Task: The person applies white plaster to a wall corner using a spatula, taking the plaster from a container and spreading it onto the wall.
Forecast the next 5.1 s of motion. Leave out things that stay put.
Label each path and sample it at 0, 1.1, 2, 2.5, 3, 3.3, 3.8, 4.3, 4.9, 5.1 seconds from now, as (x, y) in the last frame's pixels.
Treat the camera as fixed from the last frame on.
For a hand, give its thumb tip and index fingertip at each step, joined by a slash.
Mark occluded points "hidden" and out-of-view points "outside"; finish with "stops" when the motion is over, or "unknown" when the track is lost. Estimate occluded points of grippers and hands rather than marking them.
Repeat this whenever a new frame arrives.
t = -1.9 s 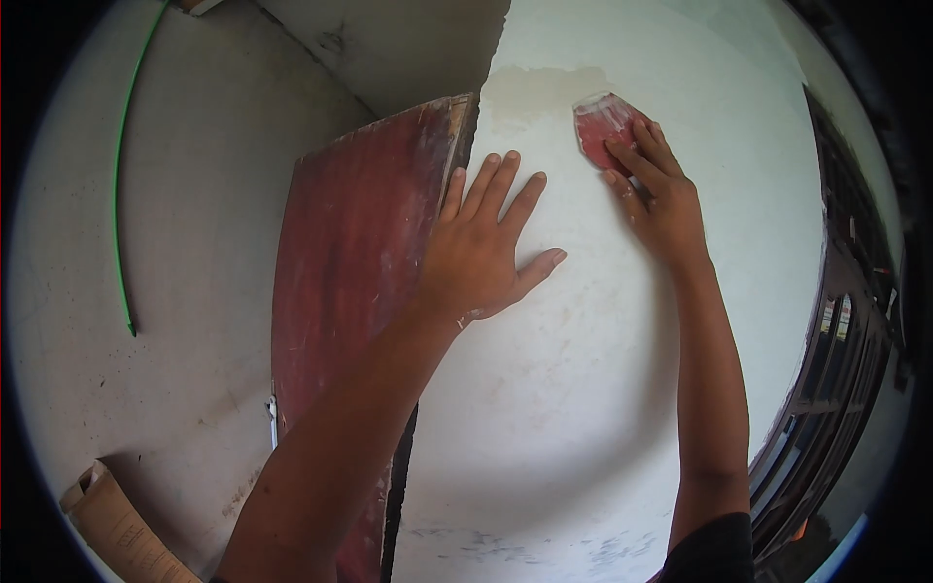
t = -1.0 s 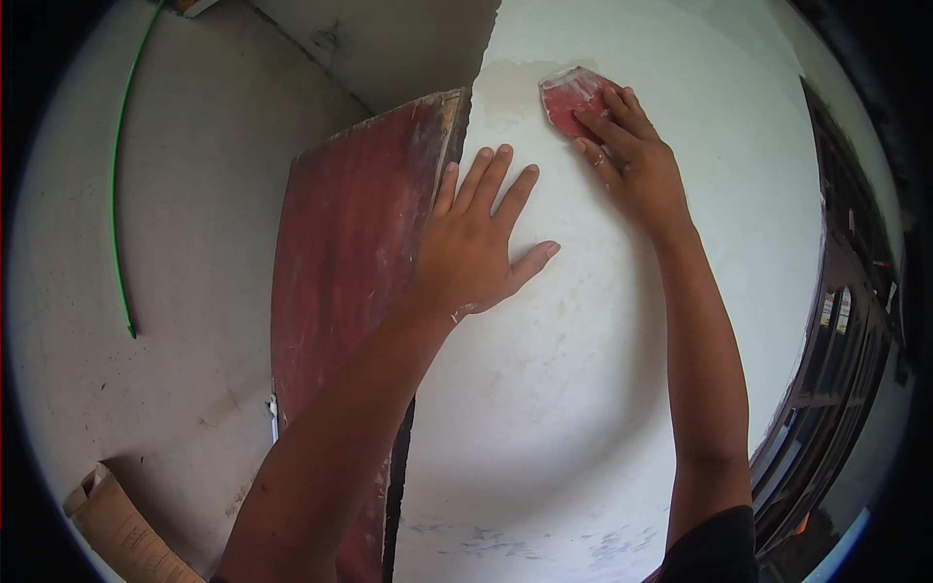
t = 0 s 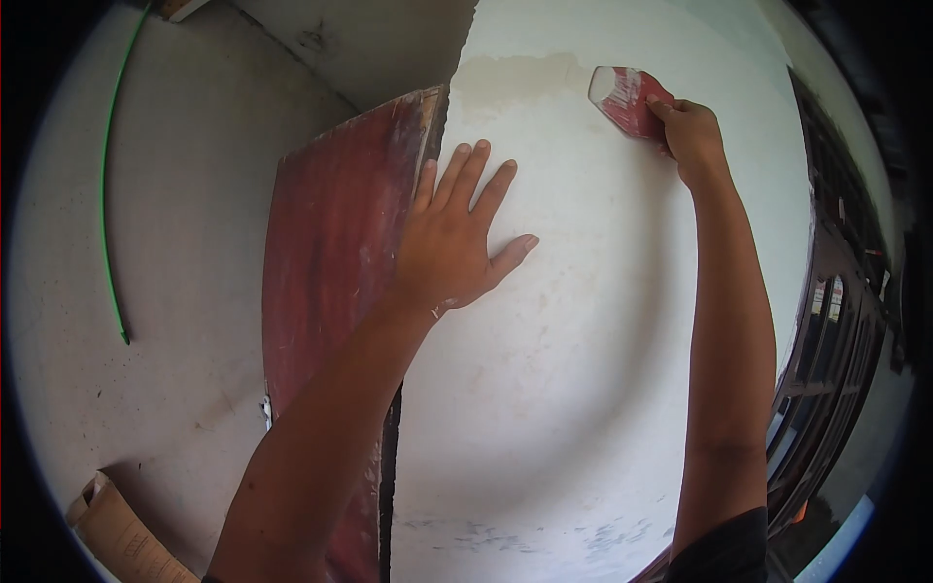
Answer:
red plastic plaster spatula: (630, 101) (612, 92) (591, 79) (584, 132) (621, 88) (634, 79) (615, 76) (603, 70) (604, 79) (656, 100)
right hand: (648, 99)/(652, 115) (632, 84)/(636, 107) (600, 116)/(576, 77) (622, 168)/(601, 136) (647, 82)/(645, 97) (663, 75)/(656, 86) (646, 68)/(640, 78) (637, 63)/(630, 76) (631, 77)/(635, 88) (683, 92)/(678, 100)

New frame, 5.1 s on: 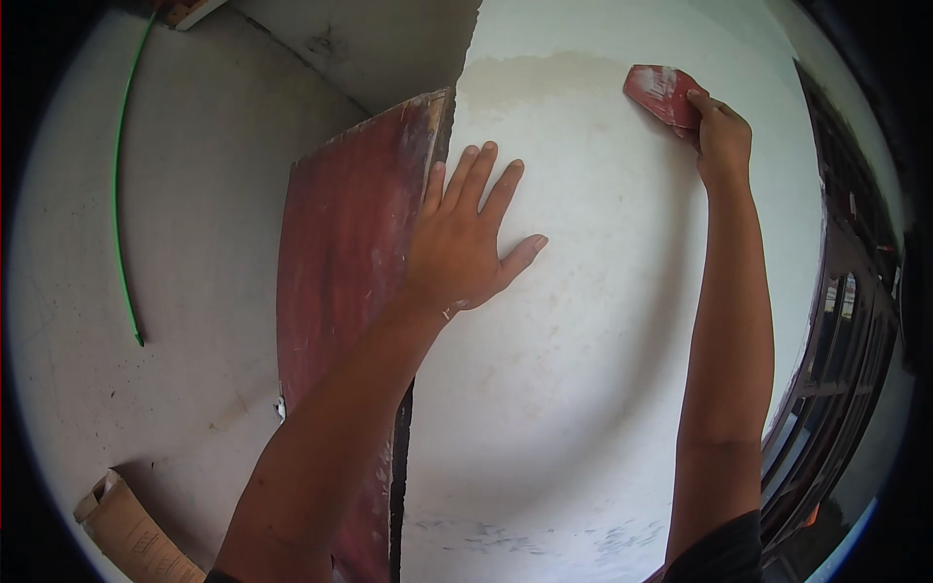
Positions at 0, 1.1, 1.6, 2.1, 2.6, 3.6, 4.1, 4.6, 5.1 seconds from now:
red plastic plaster spatula: (663, 96) (662, 86) (650, 83) (659, 88) (659, 98) (645, 106) (627, 92) (634, 89) (657, 105)
right hand: (689, 88)/(685, 96) (697, 87)/(687, 94) (683, 80)/(674, 86) (690, 82)/(681, 89) (681, 90)/(674, 98) (677, 102)/(668, 110) (647, 80)/(643, 90) (660, 81)/(657, 92) (679, 100)/(676, 107)

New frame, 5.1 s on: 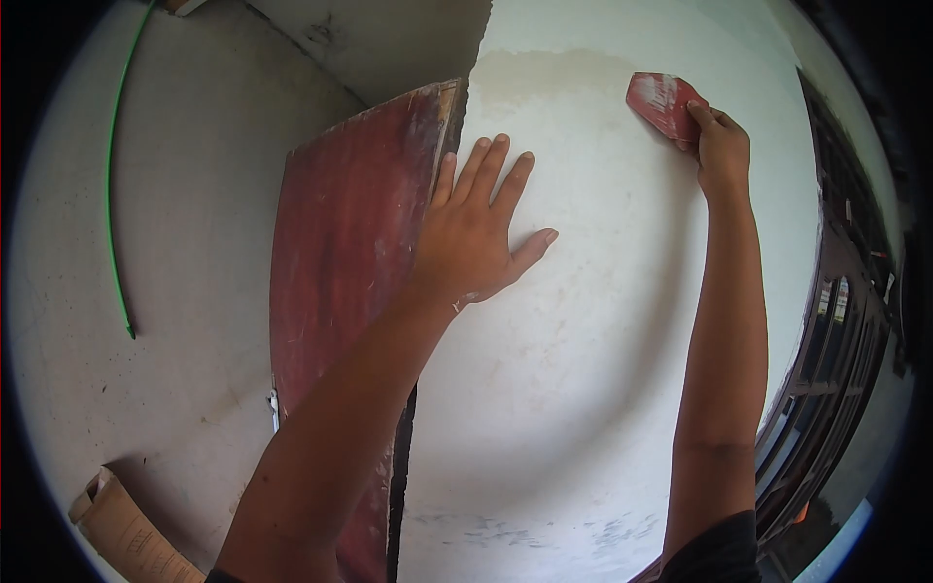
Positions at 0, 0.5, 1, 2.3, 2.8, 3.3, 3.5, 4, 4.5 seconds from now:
red plastic plaster spatula: (665, 106) (661, 107) (575, 454) outside outside outside outside outside outside
right hand: (687, 102)/(683, 109) (685, 100)/(680, 111) (617, 451)/(610, 438) outside outside outside outside outside outside

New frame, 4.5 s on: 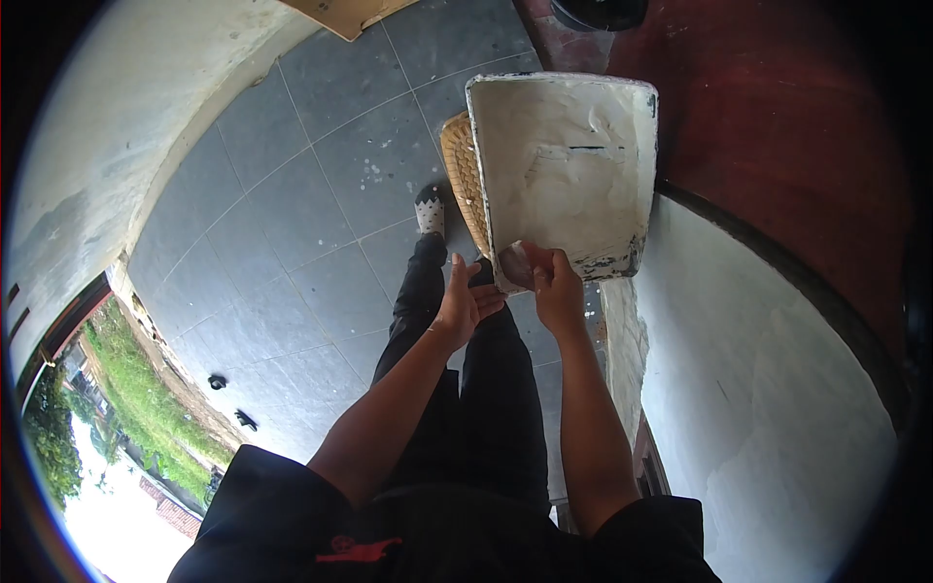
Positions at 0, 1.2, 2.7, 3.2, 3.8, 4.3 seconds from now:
red plastic plaster spatula: (525, 264) (523, 265) (553, 202) (558, 106) (575, 141) (614, 208)
right hand: (538, 266)/(545, 254) (537, 268)/(544, 261) (560, 209)/(566, 197) (584, 113)/(586, 98) (600, 169)/(588, 137) (614, 219)/(619, 212)

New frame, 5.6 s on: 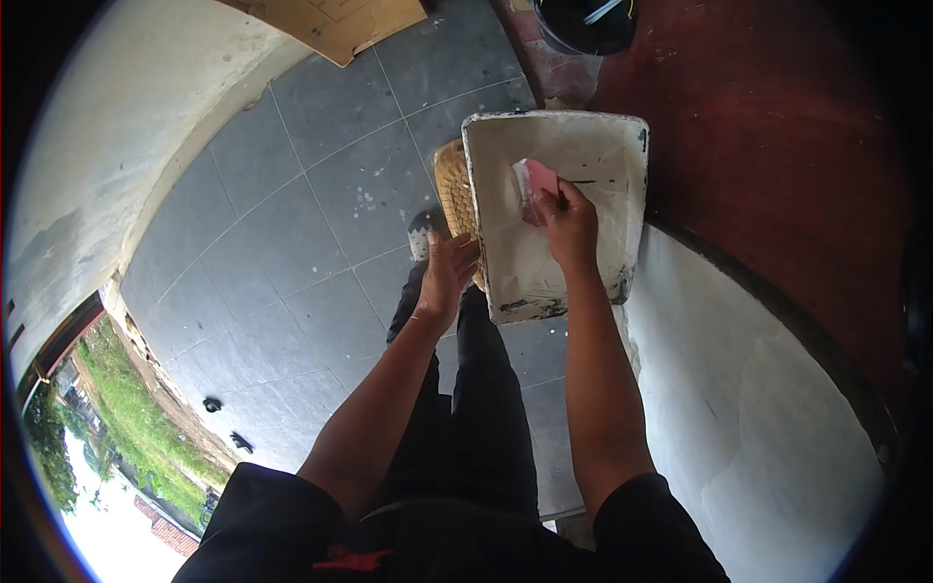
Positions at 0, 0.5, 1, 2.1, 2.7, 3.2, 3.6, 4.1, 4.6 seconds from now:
red plastic plaster spatula: (535, 187) (527, 236) (475, 257) (534, 279) (514, 230) (522, 230) (632, 366) hidden hidden
left hand: (426, 231)/(466, 236) (420, 232)/(466, 234) (405, 225)/(470, 230) (406, 212)/(458, 236) unknown
right hand: (544, 191)/(548, 185) (524, 250)/(535, 239) (475, 286)/(482, 275) (542, 286)/(548, 284) (528, 233)/(533, 230) (544, 233)/(535, 218) (642, 400)/(647, 328) unknown

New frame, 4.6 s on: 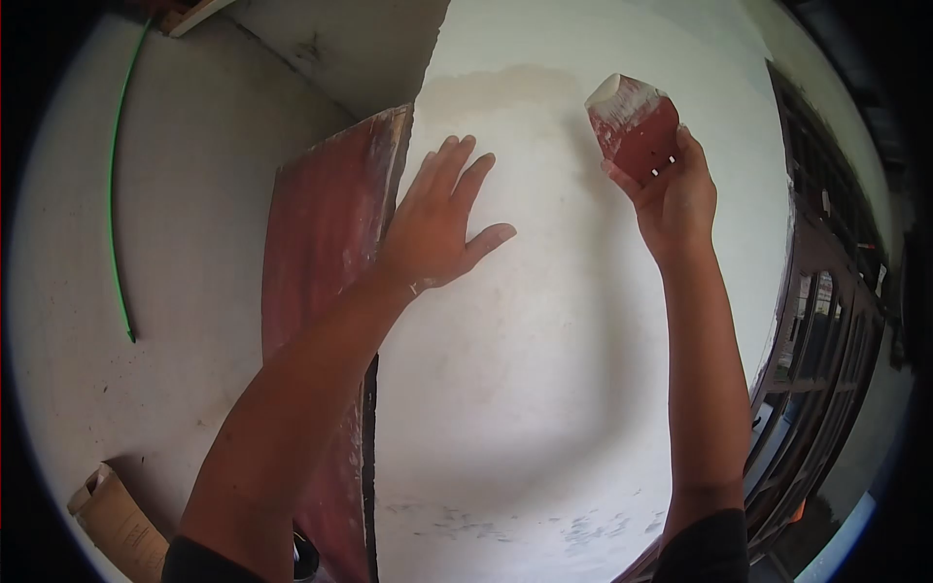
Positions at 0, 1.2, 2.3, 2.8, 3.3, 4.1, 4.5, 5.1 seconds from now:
red plastic plaster spatula: (633, 127) (585, 93) (590, 130) (576, 151) (561, 112) (561, 151) (572, 106) (587, 117)
right hand: (683, 130)/(650, 119) (571, 120)/(583, 91) (580, 164)/(587, 131) (568, 187)/(575, 152) (554, 142)/(560, 111) (555, 190)/(558, 157) (566, 136)/(572, 105) (577, 145)/(587, 116)

